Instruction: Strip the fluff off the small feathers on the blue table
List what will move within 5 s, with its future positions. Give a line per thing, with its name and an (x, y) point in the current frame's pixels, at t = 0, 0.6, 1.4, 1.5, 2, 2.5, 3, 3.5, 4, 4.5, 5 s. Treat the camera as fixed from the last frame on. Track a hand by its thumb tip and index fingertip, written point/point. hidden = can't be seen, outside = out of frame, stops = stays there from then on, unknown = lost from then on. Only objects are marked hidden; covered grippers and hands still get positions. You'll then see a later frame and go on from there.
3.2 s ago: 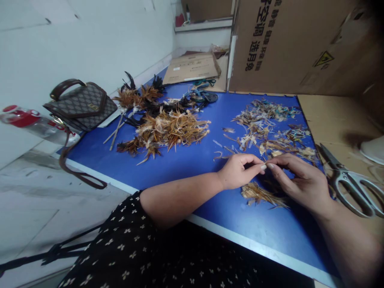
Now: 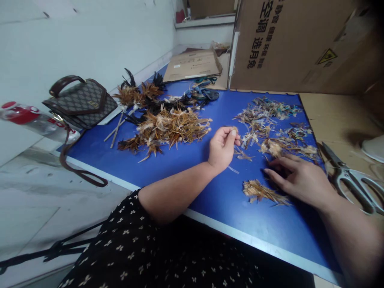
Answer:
small brown feather: (235, 134) (293, 207) hidden hidden hidden hidden hidden hidden hidden hidden hidden
small tan feather: hidden hidden (269, 157) (266, 155) (258, 148) (263, 159) (264, 159) (260, 157) (263, 160) (261, 156) (262, 157)
left hand: (238, 130)/(236, 134) (285, 208)/(289, 204) (276, 186)/(282, 190) (262, 160)/(267, 161) (257, 149)/(256, 151) (263, 158)/(262, 161) (263, 161)/(261, 162) (261, 156)/(259, 158) (264, 162)/(262, 163) (262, 154)/(258, 156) (268, 154)/(259, 159)
right hand: (268, 169)/(271, 166) (273, 162)/(272, 161) (267, 157)/(269, 158) (270, 157)/(273, 157) (267, 164)/(267, 161) (266, 165)/(267, 165) (266, 163)/(268, 164) (266, 163)/(267, 164) (267, 163)/(268, 163) (262, 164)/(263, 164) (267, 160)/(266, 153)

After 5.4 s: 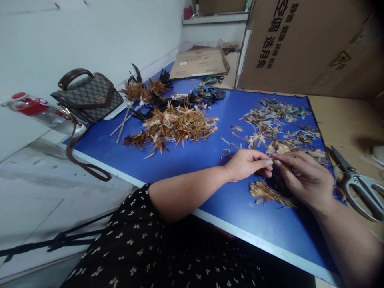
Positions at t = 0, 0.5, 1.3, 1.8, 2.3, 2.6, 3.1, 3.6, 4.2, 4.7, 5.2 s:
small tan feather: (272, 162) (263, 151) (262, 148) (273, 159) hidden hidden hidden hidden hidden hidden hidden
bunch of fluffy tan feathers: (280, 147) (280, 147) (284, 161) (288, 150) (283, 152) (287, 158) (288, 160) (290, 157) (287, 155) (283, 155) (282, 153)
left hand: (282, 163)/(271, 166) (270, 149)/(262, 154) (268, 147)/(260, 152) (279, 159)/(275, 161) (273, 153)/(268, 154) (280, 161)/(275, 161) (280, 161)/(273, 163) (275, 155)/(267, 159) (275, 154)/(268, 157) (272, 152)/(263, 157) (271, 149)/(264, 153)
right hand: (278, 164)/(272, 158) (299, 155)/(298, 153) (284, 160)/(287, 162) (284, 158)/(283, 157) (285, 163)/(285, 161) (291, 153)/(280, 153) (284, 158)/(280, 162) (282, 155)/(282, 157) (277, 156)/(280, 156) (272, 160)/(273, 159) (275, 158)/(276, 162)

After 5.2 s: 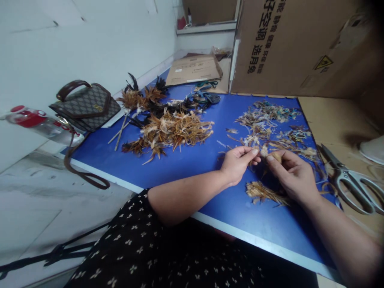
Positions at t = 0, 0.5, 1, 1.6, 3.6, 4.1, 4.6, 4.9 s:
bunch of fluffy tan feathers: (268, 153) (271, 158) (283, 155) (275, 155) (272, 155) stops
left hand: (263, 150)/(258, 153) (260, 148)/(256, 152) (248, 138)/(244, 145) (266, 155)/(262, 157) (265, 153)/(259, 157) (265, 154)/(259, 156) (269, 157)/(263, 158) (268, 157)/(263, 159)
right hand: (267, 158)/(269, 162) (266, 159)/(267, 163) (277, 153)/(276, 154) (270, 157)/(271, 152) unknown

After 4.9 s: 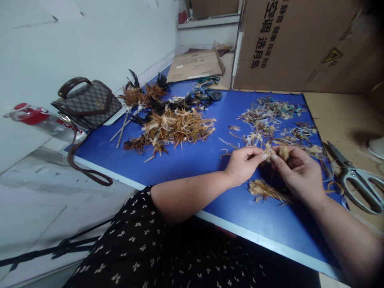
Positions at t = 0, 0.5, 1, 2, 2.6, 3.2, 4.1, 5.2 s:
bunch of fluffy tan feathers: (275, 153) (273, 154) (274, 151) (253, 146) (270, 156) (270, 156) (270, 156) (265, 151)
left hand: (272, 155)/(267, 157) (268, 150)/(263, 152) (272, 153)/(268, 152) (249, 130)/(248, 136) (276, 157)/(270, 162) (278, 160)/(270, 165) (279, 158)/(270, 165) (267, 147)/(265, 151)
right hand: (270, 156)/(274, 155) (269, 158)/(271, 153) (268, 155)/(274, 144) (293, 151)/(299, 143) (277, 161)/(273, 151) (277, 164)/(269, 154) (275, 165)/(270, 153) (280, 158)/(281, 161)

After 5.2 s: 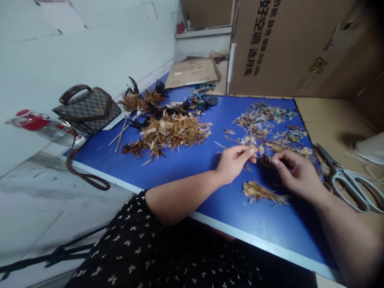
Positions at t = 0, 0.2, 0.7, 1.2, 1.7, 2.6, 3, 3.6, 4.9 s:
left hand: (257, 149)/(256, 153) (265, 158)/(264, 160) (268, 160)/(267, 161) (261, 153)/(258, 159) (260, 157)/(257, 162) (261, 157)/(258, 163) (266, 162)/(260, 169) (269, 161)/(262, 165) (265, 157)/(257, 164)
right hand: (271, 160)/(272, 163) (265, 162)/(265, 167) (262, 164)/(262, 167) (263, 162)/(263, 161) (259, 170)/(258, 167) (262, 165)/(263, 165) (265, 163)/(266, 165) stops

